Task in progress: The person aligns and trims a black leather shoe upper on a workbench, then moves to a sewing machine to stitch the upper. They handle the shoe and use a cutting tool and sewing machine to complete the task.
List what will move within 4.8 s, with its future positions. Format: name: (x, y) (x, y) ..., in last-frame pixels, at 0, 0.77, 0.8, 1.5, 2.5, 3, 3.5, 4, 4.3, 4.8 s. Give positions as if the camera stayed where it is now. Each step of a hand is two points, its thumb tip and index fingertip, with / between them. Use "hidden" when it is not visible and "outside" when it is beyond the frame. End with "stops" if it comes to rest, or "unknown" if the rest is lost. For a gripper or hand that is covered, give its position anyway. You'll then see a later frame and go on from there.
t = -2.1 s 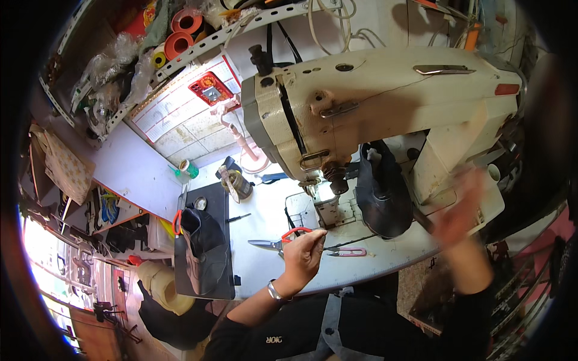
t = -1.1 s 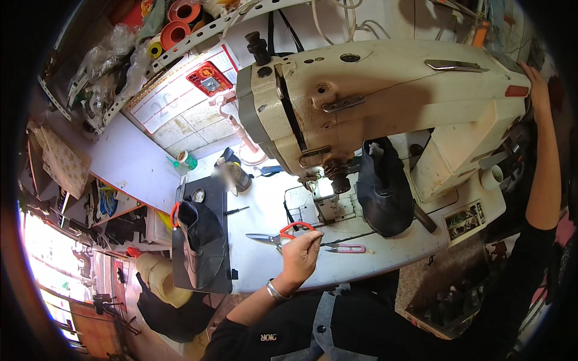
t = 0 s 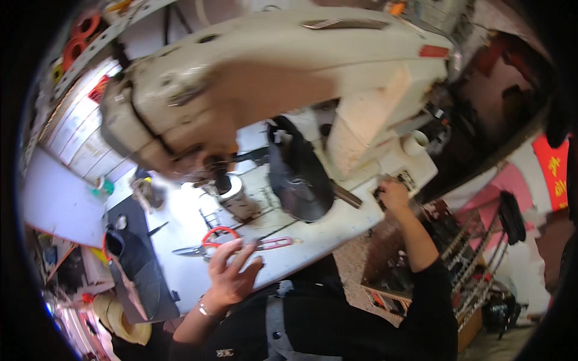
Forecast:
small green needle threader: hidden (253, 193) (252, 193) hidden hidden hidden (246, 218) (384, 194) hidden hidden
left hand: (257, 262)/(259, 258) (216, 226)/(217, 222) (219, 224)/(220, 220) (231, 240)/(228, 235) (221, 210)/(216, 208) (226, 226)/(222, 219) (225, 212)/(216, 202) (223, 196)/(220, 192) (253, 225)/(250, 227) (230, 273)/(229, 273)
right hand: (383, 196)/(382, 190) (257, 192)/(257, 187) (252, 192)/(253, 187) (229, 186)/(241, 182) (225, 188)/(231, 182) (227, 187)/(231, 181) (255, 219)/(259, 214) (385, 197)/(389, 199) (386, 187)/(390, 185) (237, 204)/(248, 210)

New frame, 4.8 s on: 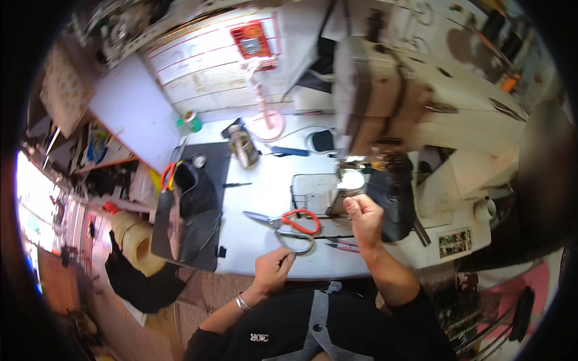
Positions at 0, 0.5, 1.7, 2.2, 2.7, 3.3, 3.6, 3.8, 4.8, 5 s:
black leather shoe upper: (196, 209) (193, 212) (230, 290) (282, 252) (313, 206) (306, 213) (298, 209) (297, 205) (315, 211) (318, 210)
left hand: (297, 255)/(295, 255) (175, 243)/(171, 238) (227, 274)/(230, 265) (272, 225)/(277, 221) (285, 179)/(289, 174) (286, 184)/(290, 183) (282, 181)/(285, 178) (279, 178)/(280, 174) (287, 197)/(282, 189) (289, 188)/(290, 176)
right hand: (342, 198)/(347, 207) (329, 274)/(337, 273) (241, 271)/(239, 263) (297, 219)/(301, 202) (362, 214)/(360, 201) (545, 153)/(548, 149) (545, 131)/(546, 120) (542, 114)/(542, 113) (335, 216)/(337, 191) (339, 210)/(342, 185)

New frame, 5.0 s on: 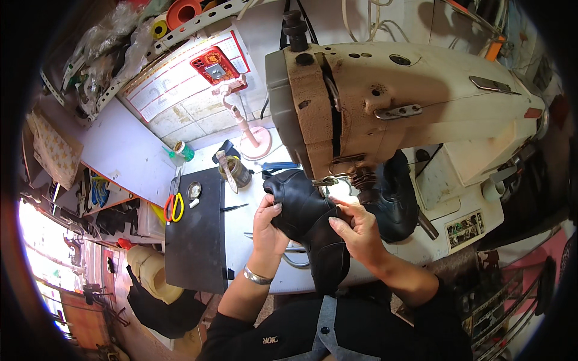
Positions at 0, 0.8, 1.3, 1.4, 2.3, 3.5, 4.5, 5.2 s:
black leather shoe upper: (312, 224) (315, 222) (315, 216) (315, 217) (340, 226) (332, 236) (330, 242) (328, 239)
left hand: (278, 208)/(277, 196) (290, 163)/(306, 152) (304, 163)/(313, 153) (308, 163)/(316, 156) (321, 201)/(318, 198) (322, 204)/(323, 200) (327, 212)/(330, 207) (322, 199)/(323, 200)
right hand: (330, 222)/(329, 196) (347, 176)/(334, 181) (339, 149)/(332, 148) (341, 148)/(333, 148) (362, 179)/(358, 176) (344, 199)/(336, 189) (343, 219)/(337, 201) (355, 202)/(340, 185)

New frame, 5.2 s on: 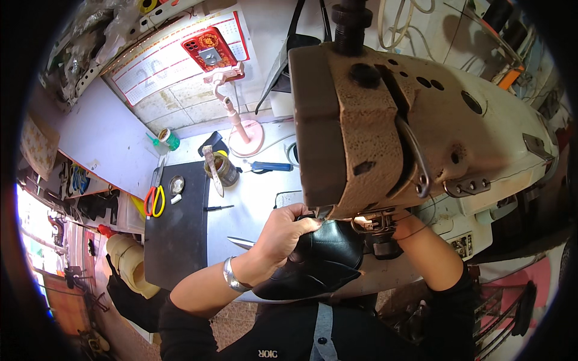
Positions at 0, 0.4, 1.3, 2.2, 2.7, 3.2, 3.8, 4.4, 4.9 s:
right hand: (352, 221)/(338, 200) (350, 220)/(337, 195) (336, 253)/(334, 245) (339, 216)/(330, 198) (330, 214)/(326, 198) (328, 210)/(324, 198) (430, 247)/(437, 237) (342, 291)/(335, 282) (349, 272)/(349, 263)

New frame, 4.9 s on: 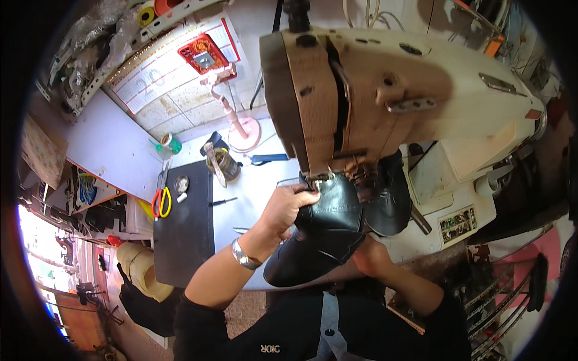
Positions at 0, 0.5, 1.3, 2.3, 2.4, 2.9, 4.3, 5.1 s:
right hand: (354, 252)/(352, 244) (347, 205)/(345, 189) (345, 199)/(350, 189) (349, 205)/(353, 199) (348, 206)/(352, 201) (344, 210)/(354, 209) (345, 205)/(347, 193) (342, 209)/(352, 206)

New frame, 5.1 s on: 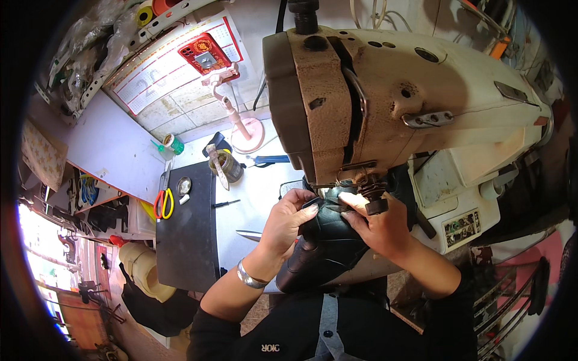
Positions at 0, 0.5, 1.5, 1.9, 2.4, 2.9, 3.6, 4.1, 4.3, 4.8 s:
pink thread snips: (338, 207) (337, 206) (337, 207) (336, 207) (336, 207) (336, 207) (335, 207) (335, 206) (335, 206) (325, 235)
right hand: (347, 215)/(358, 211) (347, 213)/(357, 210) (345, 213)/(357, 209) (342, 214)/(351, 205) (341, 213)/(346, 208) (346, 215)/(352, 210) (345, 214)/(355, 209) (344, 214)/(352, 204) (342, 216)/(353, 207) (328, 239)/(331, 226)

